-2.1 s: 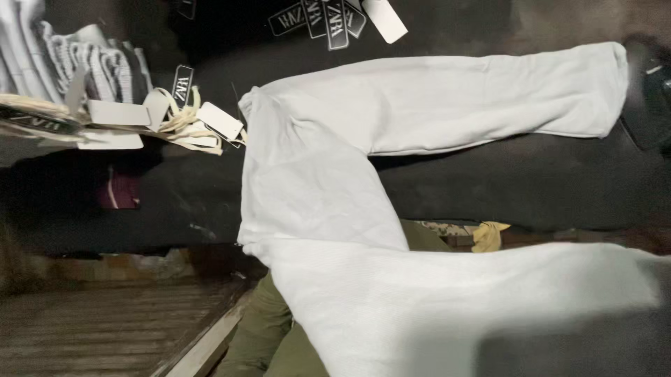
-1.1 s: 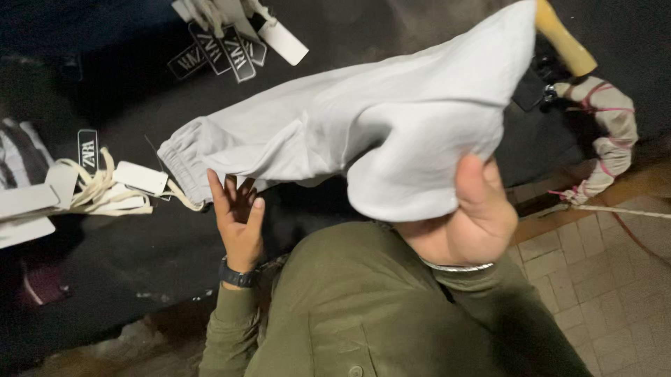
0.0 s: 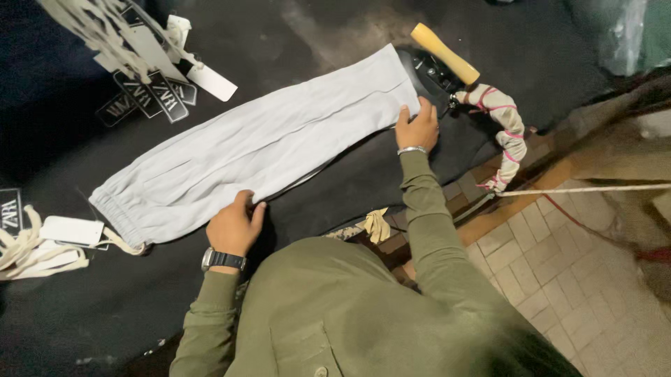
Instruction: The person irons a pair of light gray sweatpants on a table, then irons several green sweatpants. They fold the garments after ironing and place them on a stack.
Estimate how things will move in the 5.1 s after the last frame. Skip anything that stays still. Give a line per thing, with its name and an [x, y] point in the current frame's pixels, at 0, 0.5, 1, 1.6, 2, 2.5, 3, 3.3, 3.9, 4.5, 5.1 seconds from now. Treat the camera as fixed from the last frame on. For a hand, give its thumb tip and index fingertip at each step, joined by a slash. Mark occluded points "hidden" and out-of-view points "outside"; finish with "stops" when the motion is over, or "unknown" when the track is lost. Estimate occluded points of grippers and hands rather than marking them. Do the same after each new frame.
light gray sweatpants: [262, 147] [264, 167] [264, 164] [276, 172] [150, 120] [236, 139] [236, 148] [229, 149] [229, 149] [233, 147] [238, 154]
black iron with wooden handle: [435, 69] [435, 69] [435, 69] [435, 69] [435, 69] [435, 69] [432, 73] [420, 50] [353, 75] [320, 106] [217, 129]
left hand: [262, 204]/[252, 194] [215, 231]/[202, 220] [208, 220]/[186, 213] [114, 236]/[109, 236] outside [224, 204]/[217, 203] [226, 217]/[222, 208] [231, 214]/[229, 203] [167, 228]/[156, 221] [115, 217]/[99, 215] [112, 217]/[99, 213]
right hand: [405, 108]/[422, 100] [394, 149]/[414, 145] [402, 151]/[413, 152] [453, 104]/[459, 87] [379, 55]/[383, 50] [394, 98]/[391, 86] [427, 70]/[450, 42] [429, 57]/[443, 41] [364, 79]/[370, 63] [338, 103]/[343, 88] [250, 125]/[244, 106]

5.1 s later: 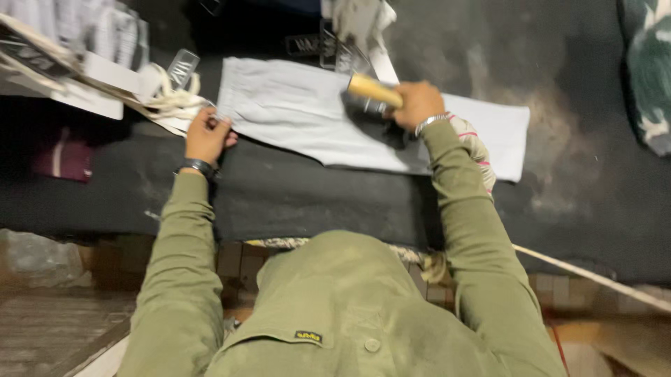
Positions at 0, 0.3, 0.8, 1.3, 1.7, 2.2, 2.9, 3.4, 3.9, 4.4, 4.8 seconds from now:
light gray sweatpants: [351, 131] [360, 138] [372, 116] [352, 121] [356, 114] [360, 121] [362, 124] [329, 66] [346, 120] [345, 121] [340, 117]
black iron with wooden handle: [375, 105] [311, 101] [271, 124] [461, 115] [370, 153] [445, 136] [580, 147] stops
left hand: [230, 115]/[222, 105] [233, 114]/[227, 110] [228, 114]/[224, 114] [222, 110]/[213, 111] [217, 107]/[209, 111] [207, 113]/[195, 111] [275, 87]/[272, 59] [180, 84]/[181, 95] [197, 127]/[180, 115] [195, 122]/[188, 121] [196, 118]/[189, 121]
right hand: [383, 116]/[389, 99] [327, 109]/[331, 92] [295, 132]/[291, 122] [464, 120]/[481, 111] [379, 161]/[379, 147] [441, 145]/[459, 128] [531, 117]/[540, 88] [546, 131]/[547, 132] [514, 175]/[516, 170] [502, 156]/[516, 152] [475, 131]/[500, 100]

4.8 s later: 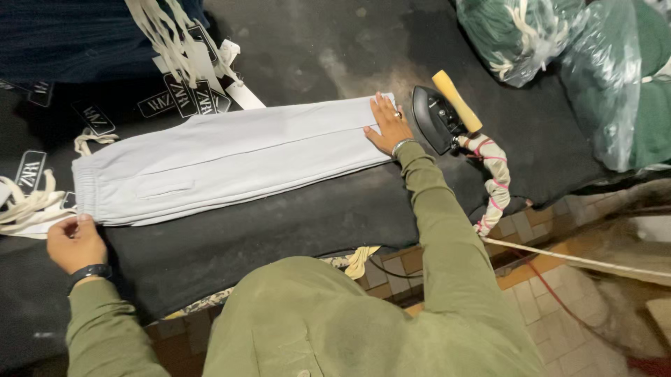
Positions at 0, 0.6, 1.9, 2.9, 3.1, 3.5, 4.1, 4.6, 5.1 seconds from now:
light gray sweatpants: [236, 157] [229, 158] [242, 155] [270, 142] [266, 150] [247, 162] [247, 158] [252, 152] [221, 151]
black iron with wooden handle: [441, 113] [437, 107] [320, 120] [175, 183] [118, 191] [254, 144] [421, 117] [435, 103] [435, 103]
left hand: [83, 210]/[76, 216] [91, 209]/[80, 212] [105, 199]/[76, 202] [93, 208]/[89, 206] [96, 207]/[88, 205] [93, 213]/[91, 216] [79, 227]/[63, 221] [255, 215]/[244, 191] [288, 180]/[249, 136]
right hand: [365, 127]/[374, 94] [447, 104]/[459, 108] [332, 120]/[343, 109] [204, 173]/[201, 158] [161, 186]/[155, 174] [269, 143]/[269, 134] [440, 110]/[450, 105] [385, 143]/[407, 129] [388, 107]/[356, 102]

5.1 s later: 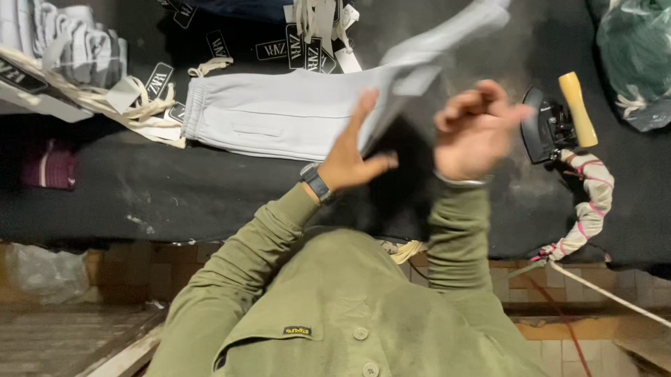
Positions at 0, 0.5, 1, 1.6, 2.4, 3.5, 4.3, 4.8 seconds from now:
light gray sweatpants: [320, 110] [275, 114] [278, 114] [287, 104] [348, 145] outside outside outside
left hand: [378, 154]/[355, 102] [225, 137]/[216, 134] [223, 136]/[216, 134] [244, 135]/[203, 138] [278, 144]/[277, 137] unknown
right hand: [513, 108]/[478, 94] [346, 157]/[342, 127] [316, 118]/[337, 89] [343, 142]/[337, 134] [405, 169]/[400, 160] outside outside outside

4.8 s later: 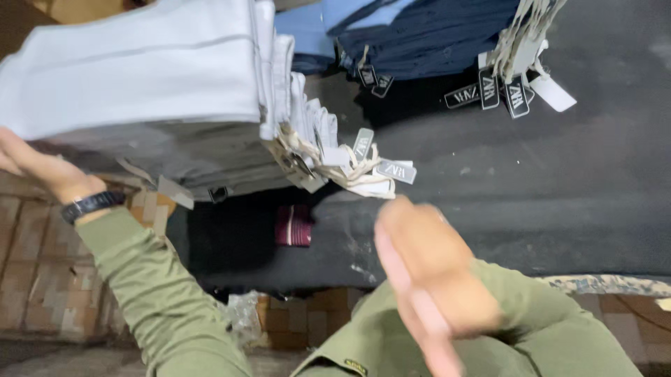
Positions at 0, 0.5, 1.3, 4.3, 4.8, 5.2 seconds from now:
light gray sweatpants: [131, 68] [176, 90] stops
left hand: outside [42, 152]/[11, 149] [426, 225]/[416, 208] unknown
right hand: [402, 305]/[412, 289] outside outside [623, 216]/[647, 197] stops

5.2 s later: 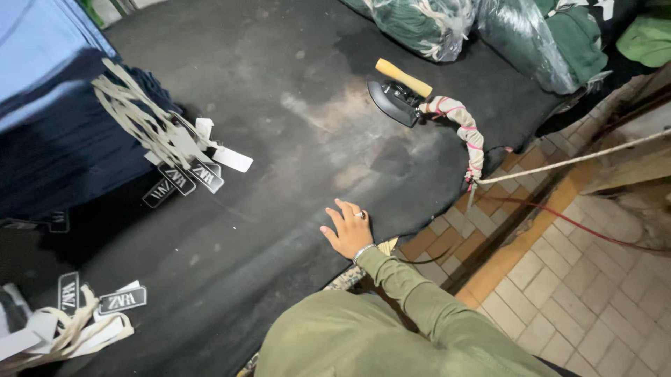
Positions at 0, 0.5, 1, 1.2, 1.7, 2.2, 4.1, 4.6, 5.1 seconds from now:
plastic bag of green sweatpants: [419, 23] [419, 23] [419, 23] [419, 23] [419, 23] [419, 23] outside [438, 54] [447, 85]
right hand: [324, 229]/[329, 209] [320, 228]/[324, 210] [323, 224]/[328, 207] [325, 224]/[331, 209] [329, 225]/[333, 208] [324, 230]/[330, 211] [403, 34]/[421, 15] [441, 127]/[456, 124] [454, 40]/[453, 28]

